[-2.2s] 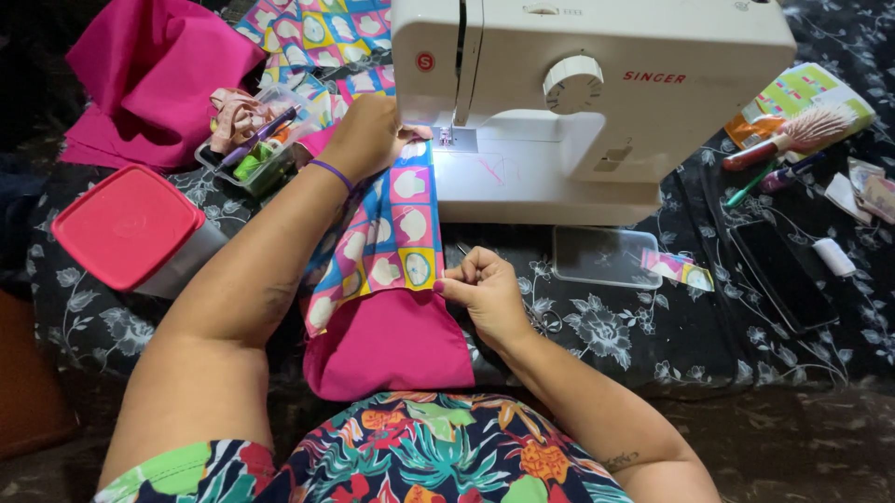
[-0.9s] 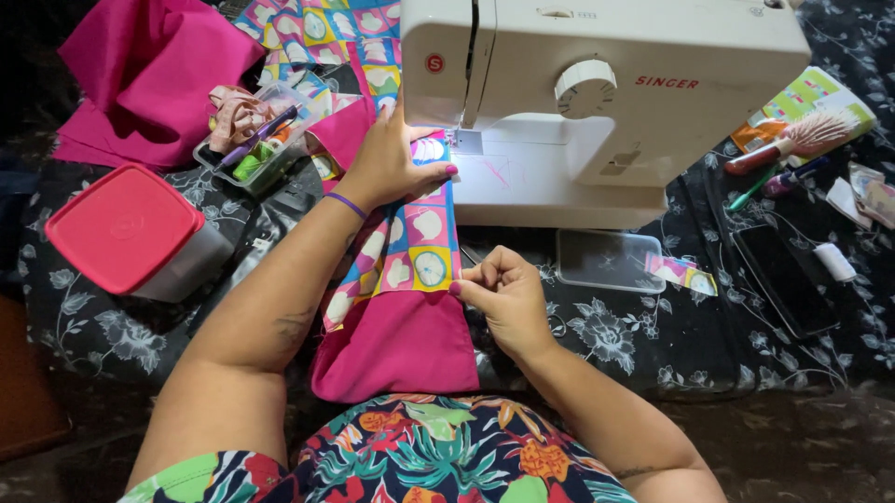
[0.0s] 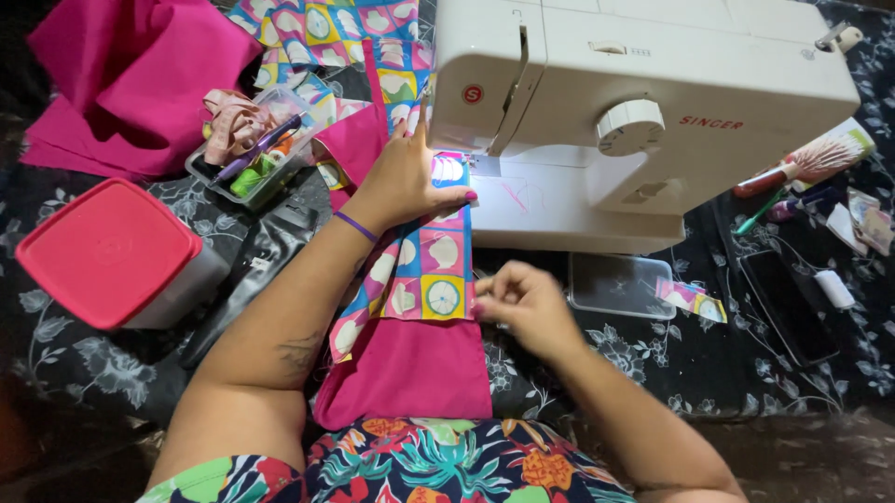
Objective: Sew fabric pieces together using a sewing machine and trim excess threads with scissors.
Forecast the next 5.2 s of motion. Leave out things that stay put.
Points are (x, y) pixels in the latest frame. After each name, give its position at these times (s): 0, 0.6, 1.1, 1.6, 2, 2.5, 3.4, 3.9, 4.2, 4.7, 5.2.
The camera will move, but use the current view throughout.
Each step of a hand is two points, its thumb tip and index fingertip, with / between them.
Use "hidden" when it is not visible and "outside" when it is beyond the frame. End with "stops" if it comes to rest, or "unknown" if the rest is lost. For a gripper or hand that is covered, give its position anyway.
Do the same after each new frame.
pink and teapot-print fabric piece: (413, 268) (415, 274) (418, 274) (426, 275) (428, 276) (430, 273) (432, 258) stops
left hand: (481, 197)/(439, 146) (481, 200)/(429, 106) (485, 203)/(423, 186) (489, 202)/(430, 187) (492, 200)/(436, 168) (484, 219)/(454, 144) (489, 313)/(490, 309) (491, 327)/(484, 327) (488, 326)/(482, 331) (482, 319)/(480, 321) (486, 315)/(488, 318)
right hand: (472, 300)/(496, 295) (547, 138)/(553, 138) (534, 174)/(535, 184) (480, 304)/(490, 295) (483, 320)/(479, 312) (491, 317)/(485, 311) (479, 303)/(471, 299) (482, 306)/(474, 300) stops

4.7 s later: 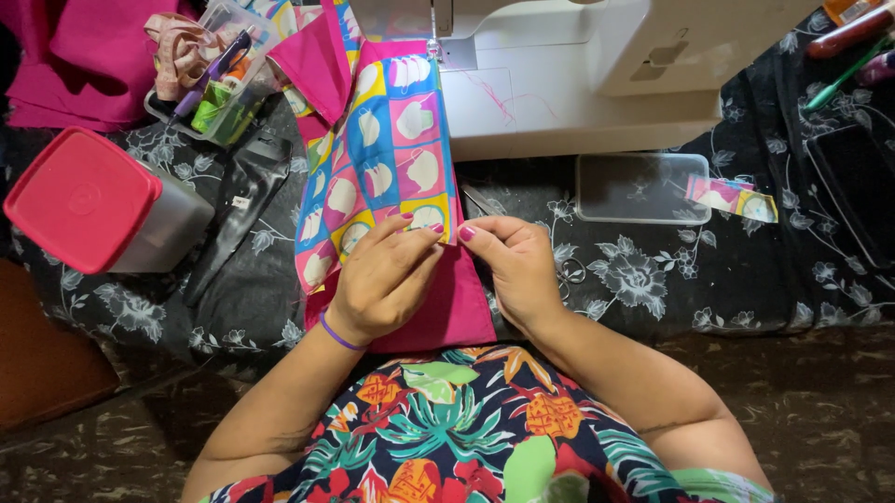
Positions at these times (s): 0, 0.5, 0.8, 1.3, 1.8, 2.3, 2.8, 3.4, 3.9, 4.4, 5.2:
pink and teapot-print fabric piece: (386, 189) (385, 187) (384, 189) (386, 191) (386, 191) (386, 194) (385, 191) (402, 201) (406, 180) stops
left hand: (437, 252)/(440, 254) (439, 247)/(446, 250) (442, 248)/(445, 254) (443, 254)/(452, 250) (445, 258)/(451, 253) (447, 250)/(448, 258) (448, 259)/(452, 258) (441, 175)/(452, 144) (463, 103)/(434, 58) (466, 102)/(434, 63) (469, 92)/(436, 58)
right hand: (460, 228)/(457, 225) (460, 229)/(456, 226) (461, 229)/(455, 224) (458, 227)/(453, 229) (458, 227)/(454, 230) (460, 230)/(460, 237) (466, 233)/(477, 233) (466, 231)/(488, 232) (466, 232)/(485, 234) (469, 228)/(485, 231) (473, 220)/(488, 224)

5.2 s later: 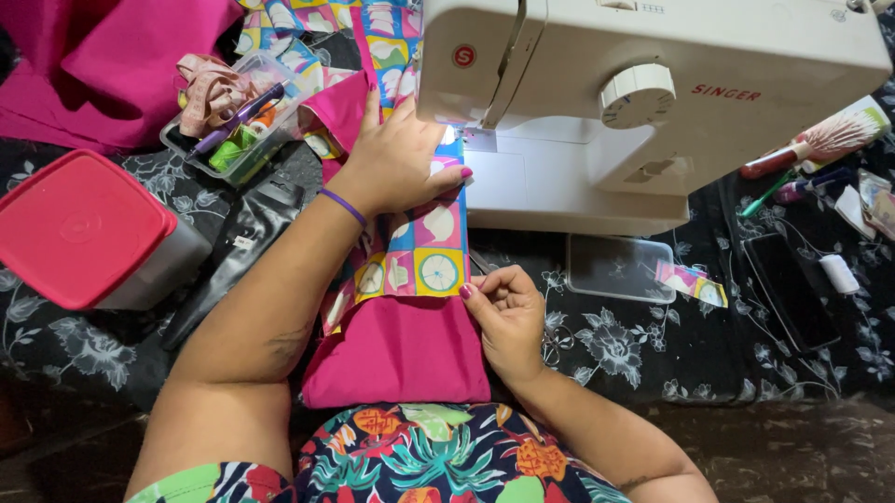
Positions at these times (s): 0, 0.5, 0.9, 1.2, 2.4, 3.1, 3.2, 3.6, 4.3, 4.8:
pink and teapot-print fabric piece: (404, 240) (406, 238) (406, 237) (405, 245) (409, 249) (406, 244) (392, 270) stops
left hand: (467, 173)/(439, 139) (469, 168)/(461, 125) (472, 165)/(457, 130) (475, 194)/(442, 141) (465, 212)/(446, 134) (435, 244)/(433, 163) (440, 234)/(444, 156) (489, 142)/(462, 113) (450, 255)/(482, 252) (445, 323)/(468, 329)
right hand: (465, 289)/(479, 294) (465, 282)/(482, 287) (465, 276)/(482, 281) (465, 269)/(482, 274) (480, 252)/(489, 254) (479, 154)/(479, 150) (475, 183)/(473, 176) (503, 215)/(498, 213) (538, 226)/(538, 218) (511, 261)/(488, 247)

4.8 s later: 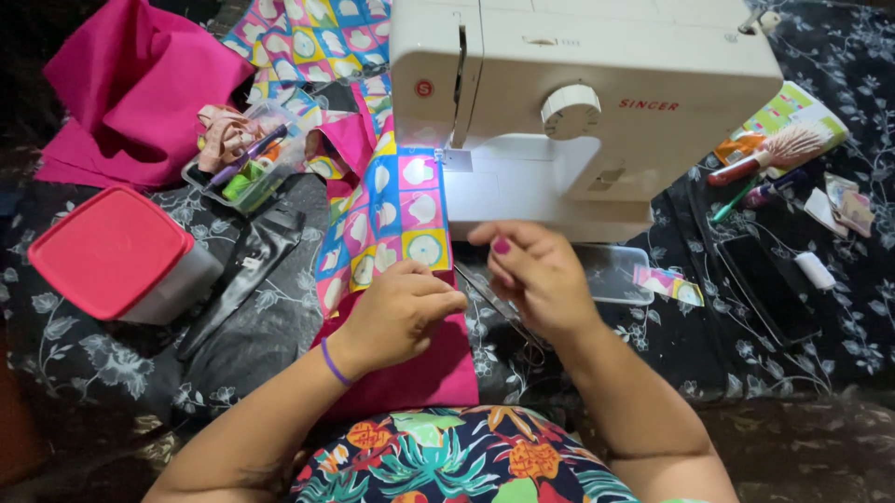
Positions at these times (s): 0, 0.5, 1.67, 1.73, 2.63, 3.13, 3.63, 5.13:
left hand: (444, 305)/(465, 308) (439, 213)/(462, 192) (356, 101)/(407, 102) (358, 136)/(401, 136) (465, 6)/(490, 31) unknown
right hand: (498, 242)/(478, 233) (462, 358)/(429, 347) (579, 279)/(574, 259) (577, 277)/(572, 257) (762, 88)/(786, 53) (755, 99)/(791, 71) (743, 114)/(790, 93) (503, 173)/(521, 191)

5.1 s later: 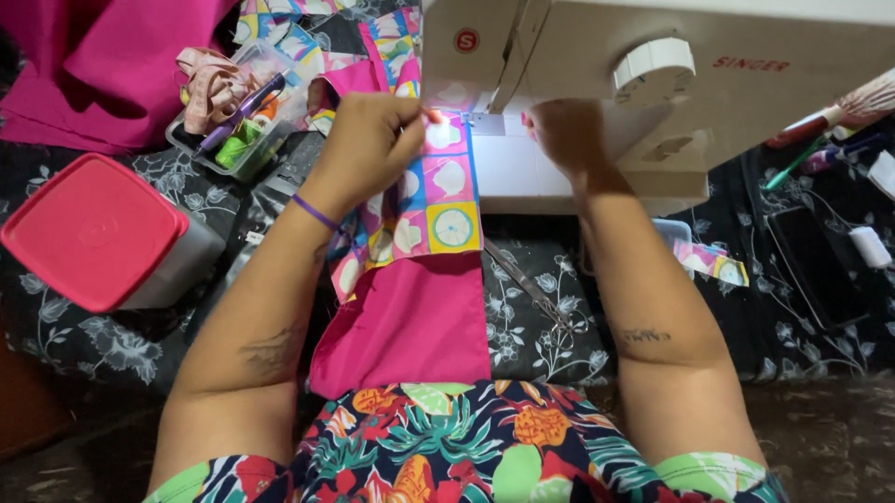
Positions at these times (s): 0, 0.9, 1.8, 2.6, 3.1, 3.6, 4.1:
left hand: (416, 120)/(399, 138) (445, 219)/(438, 224) (468, 190)/(472, 185) (470, 158)/(454, 149) (495, 142)/(490, 133) (483, 140)/(485, 136) (484, 135)/(485, 137)
right hand: (526, 116)/(546, 137) (472, 177)/(455, 175) (500, 196)/(492, 195) (495, 154)/(504, 157) (491, 138)/(504, 150) (741, 137)/(718, 132) outside

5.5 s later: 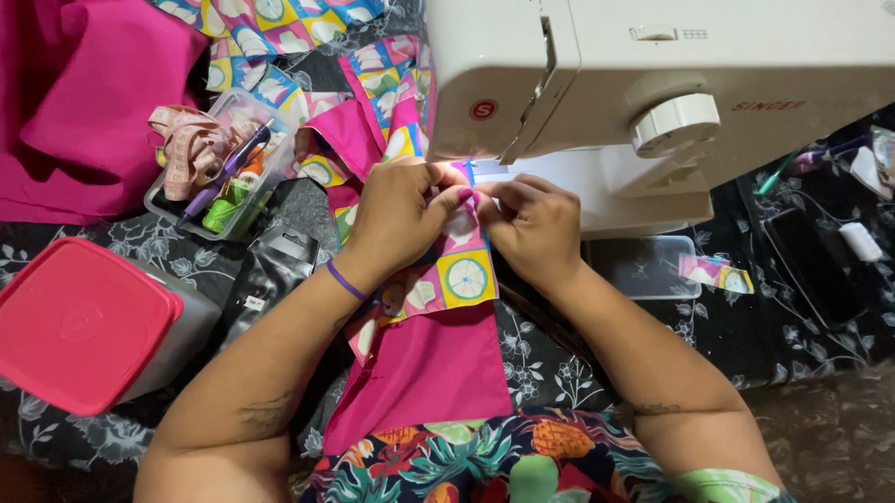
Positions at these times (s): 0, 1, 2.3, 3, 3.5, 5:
left hand: (466, 189)/(467, 189) (447, 171)/(421, 174) (463, 153)/(447, 162) (460, 155)/(449, 166) (456, 158)/(446, 163) (287, 85)/(290, 72)
right hand: (473, 194)/(481, 197) (495, 165)/(504, 194) (504, 164)/(507, 193) (508, 162)/(510, 193) (502, 162)/(508, 195) (551, 154)/(551, 141)

